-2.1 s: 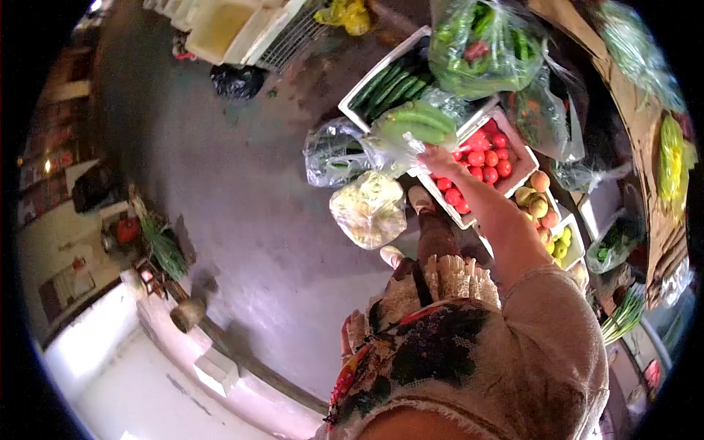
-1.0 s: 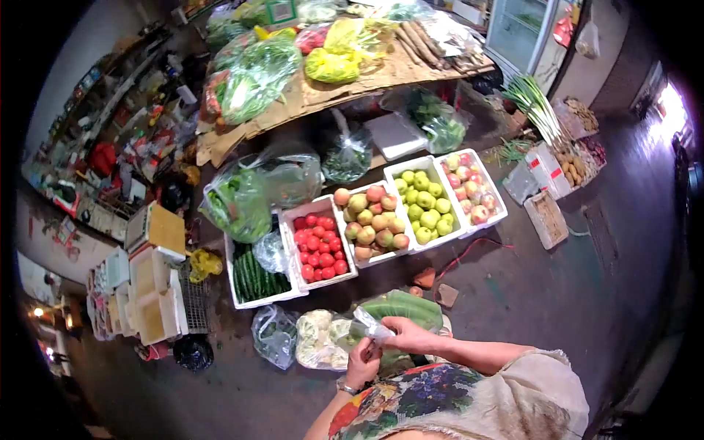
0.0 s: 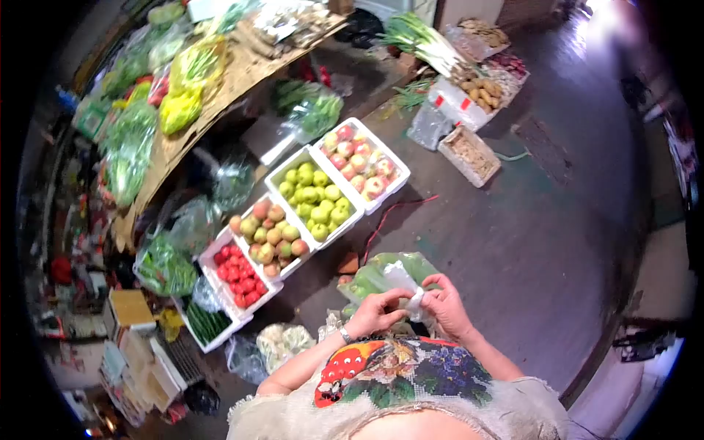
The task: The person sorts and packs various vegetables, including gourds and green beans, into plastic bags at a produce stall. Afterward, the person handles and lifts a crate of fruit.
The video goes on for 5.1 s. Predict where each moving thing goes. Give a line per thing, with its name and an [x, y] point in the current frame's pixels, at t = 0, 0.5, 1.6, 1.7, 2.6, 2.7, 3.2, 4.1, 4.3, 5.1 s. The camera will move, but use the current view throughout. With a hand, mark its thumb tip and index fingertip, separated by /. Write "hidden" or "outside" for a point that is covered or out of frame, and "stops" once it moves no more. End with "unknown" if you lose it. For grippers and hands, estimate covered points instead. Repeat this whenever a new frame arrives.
clear plastic bag of smooth green gourds: [392, 282] [481, 218] [488, 97] [484, 84] [455, 39] [451, 39] [420, 38] [337, 36] [331, 37] [343, 45]
left hand: [405, 313]/[411, 295] [497, 242]/[497, 237] [490, 104]/[490, 105] [484, 92]/[484, 93] [465, 40]/[462, 41] [462, 41]/[459, 42] [428, 34]/[427, 34] [348, 37]/[344, 38] [339, 40]/[338, 39] [363, 60]/[356, 64]
right hand: [422, 299]/[423, 283] [500, 240]/[496, 234] [494, 108]/[491, 106] [492, 95]/[489, 93] [464, 41]/[461, 43] [462, 41]/[459, 41] [434, 35]/[433, 34] [343, 30]/[342, 31] [331, 33]/[332, 35] [322, 38]/[319, 45]

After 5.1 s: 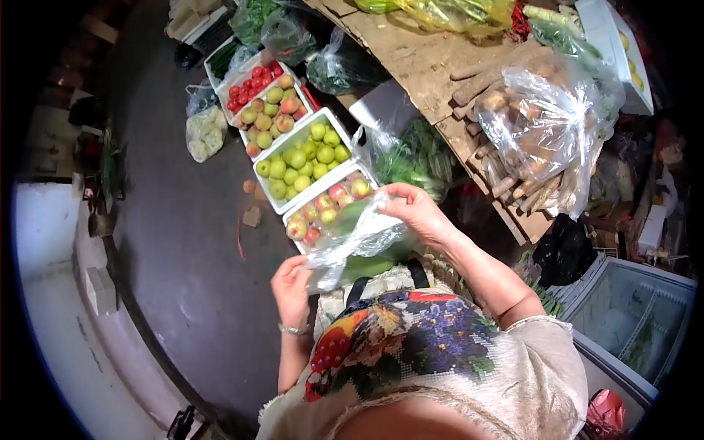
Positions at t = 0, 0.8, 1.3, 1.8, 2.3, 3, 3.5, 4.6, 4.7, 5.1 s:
clear plastic bag of smooth green gourds: [361, 242] [442, 6] [473, 27] [464, 23] [457, 26] [462, 44] [444, 35] [430, 30] [433, 37] [429, 51]
left hand: [308, 267]/[304, 254] outside [438, 24]/[428, 19] [414, 36]/[405, 36] [398, 37]/[384, 26] [443, 69]/[440, 60] [405, 39]/[408, 21] [392, 31]/[400, 20] [404, 47]/[418, 30] [413, 78]/[417, 79]
right hand: [382, 203]/[377, 194] outside outside outside [505, 2]/outside [500, 57]/[485, 48] [488, 28]/[482, 8] [461, 27]/[467, 15] [459, 28]/[467, 16] [450, 35]/[465, 28]

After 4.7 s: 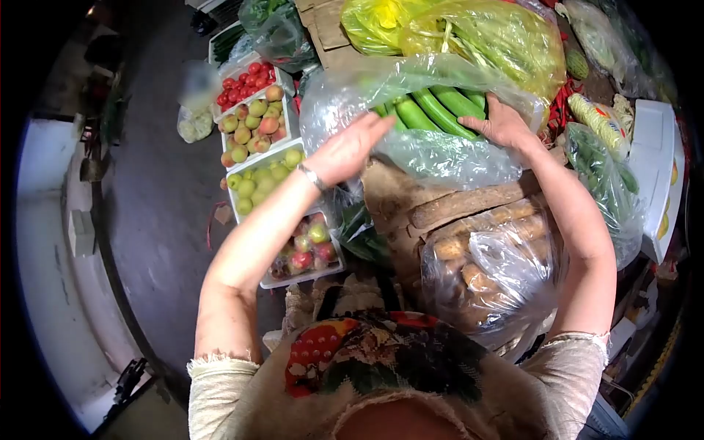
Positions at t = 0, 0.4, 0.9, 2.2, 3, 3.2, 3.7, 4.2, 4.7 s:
clear plastic bag of smooth green gourds: [424, 119] [411, 137] [408, 140] [421, 129] stops
clear plastic bag of ridged dark gourds: [605, 189] [605, 189] [605, 189] [605, 189] [605, 189] [605, 189] [601, 196] [626, 221] [605, 209]
left hand: [364, 144]/[392, 121] [364, 188]/[372, 187] [379, 164]/[389, 151] [384, 166]/[361, 127] [422, 158]/[408, 118] [424, 158]/[409, 118] [419, 160]/[407, 119] [414, 166]/[410, 119] [486, 160]/[485, 126]
right hand: [461, 118]/[487, 93] [442, 128]/[476, 112] [417, 163]/[410, 120] [440, 113]/[434, 82] [521, 146]/[513, 114] [623, 178]/[640, 168] [623, 250]/[624, 242] [614, 289]/[617, 288] [608, 285]/[606, 278]

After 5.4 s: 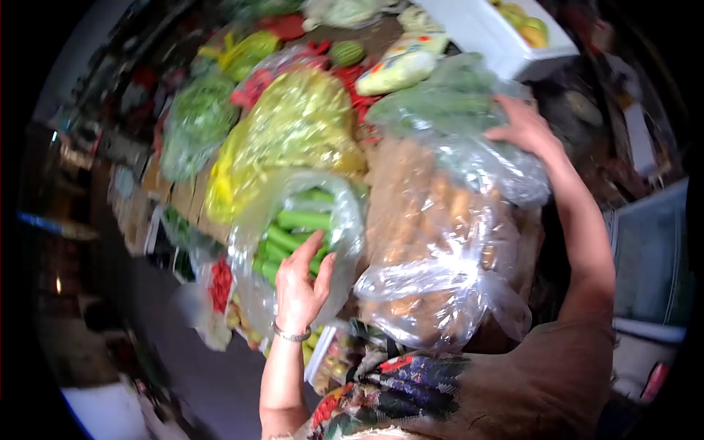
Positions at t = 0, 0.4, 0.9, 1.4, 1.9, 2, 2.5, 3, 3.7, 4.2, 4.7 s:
clear plastic bag of ridged dark gourds: [456, 119] [462, 123] [453, 133] [472, 122] [460, 115] [454, 114] [437, 120] [427, 121] [434, 124] stops
long ridged green gourd: hidden hidden hidden hidden [455, 103] [455, 103] [451, 100] [453, 92] [476, 102] [426, 259] [300, 382]
short dark green gourd: hidden hidden hidden hidden hidden hidden [460, 120] [464, 112] [489, 111] [510, 258] [325, 377]
left hand: [330, 258]/[320, 235] [332, 306]/[325, 286] [341, 239]/[337, 208] [427, 166]/[460, 144] [326, 161]/[333, 157] [332, 169]/[340, 163] [331, 193]/[343, 167] [330, 200]/[342, 170] [302, 335]/[299, 320] [319, 369]/[316, 356] [301, 378]/[312, 363]
right hand: [500, 134]/[504, 104] [506, 86]/[495, 74] [402, 219]/[359, 198] [508, 220]/[490, 208] [523, 132]/[523, 118] [516, 96]/[517, 83] [471, 104]/[462, 84] [482, 104]/[463, 71] [532, 119]/[516, 77] [495, 307]/[471, 259] [324, 396]/[322, 378]

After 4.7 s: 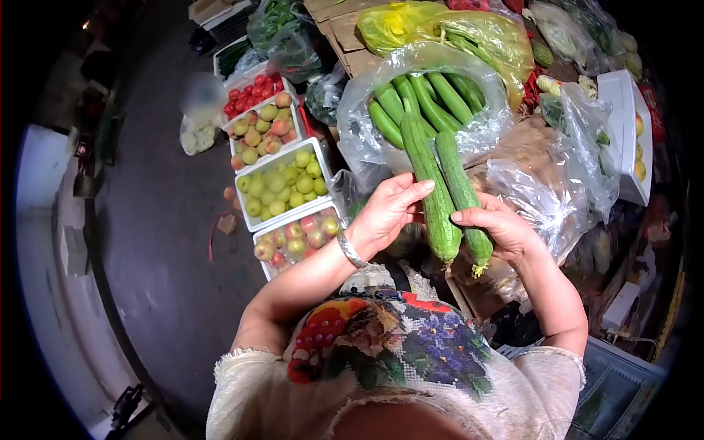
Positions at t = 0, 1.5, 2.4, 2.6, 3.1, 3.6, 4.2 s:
long ridged green gourd: [429, 185] [430, 87] [449, 95] [442, 89] [382, 112] [352, 178] [341, 187]
short dark green gourd: [463, 198] [432, 121] [454, 114] [447, 107] hidden hidden hidden
left hand: [431, 182]/[442, 180] [414, 117]/[411, 92] [433, 141]/[441, 95] [429, 128]/[432, 84] [379, 143]/[375, 101] [348, 222]/[343, 183] [343, 220]/[335, 190]
right hand: [455, 214]/[442, 201] [429, 120]/[423, 129] [459, 120]/[453, 120] [457, 121]/[451, 124] [417, 109]/[419, 95] [383, 104]/[394, 89] [387, 108]/[392, 91]

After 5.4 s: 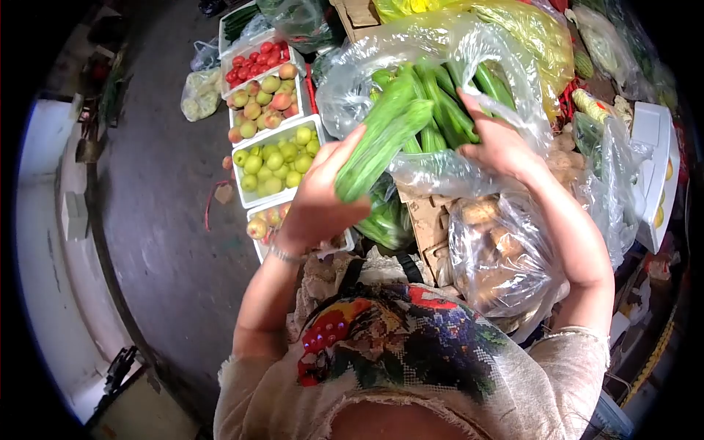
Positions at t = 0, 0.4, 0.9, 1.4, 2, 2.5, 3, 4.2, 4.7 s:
clear plastic bag of smooth green gourds: [435, 104] [451, 115] [458, 117] [458, 117] [458, 117] [458, 117] [458, 117] [458, 117] [459, 111]
long ridged green gourd: [376, 132] [476, 116] [483, 127] [472, 138] stops
short dark green gourd: [394, 141] [475, 127] [473, 155] [460, 162] [460, 162] [460, 162] [460, 162] hidden hidden
bunch of ridged green gourds: hidden hidden hidden hidden [621, 199] [624, 184] [625, 183] [567, 207] [440, 172]
left hand: [362, 198]/[361, 131] [456, 141]/[466, 95] [451, 172]/[482, 132] [445, 179]/[469, 124] [442, 180]/[473, 131] [454, 195]/[478, 158] [455, 201]/[475, 171] [503, 251]/[522, 155] [387, 225]/[402, 152]
right hand: [466, 151]/[462, 95] [504, 172]/[529, 124] [535, 171]/[558, 132] [588, 211]/[585, 178] [627, 216]/[629, 204] [601, 195]/[605, 170] [606, 189]/[617, 174] [621, 216]/[614, 139] [533, 101]/[532, 76]

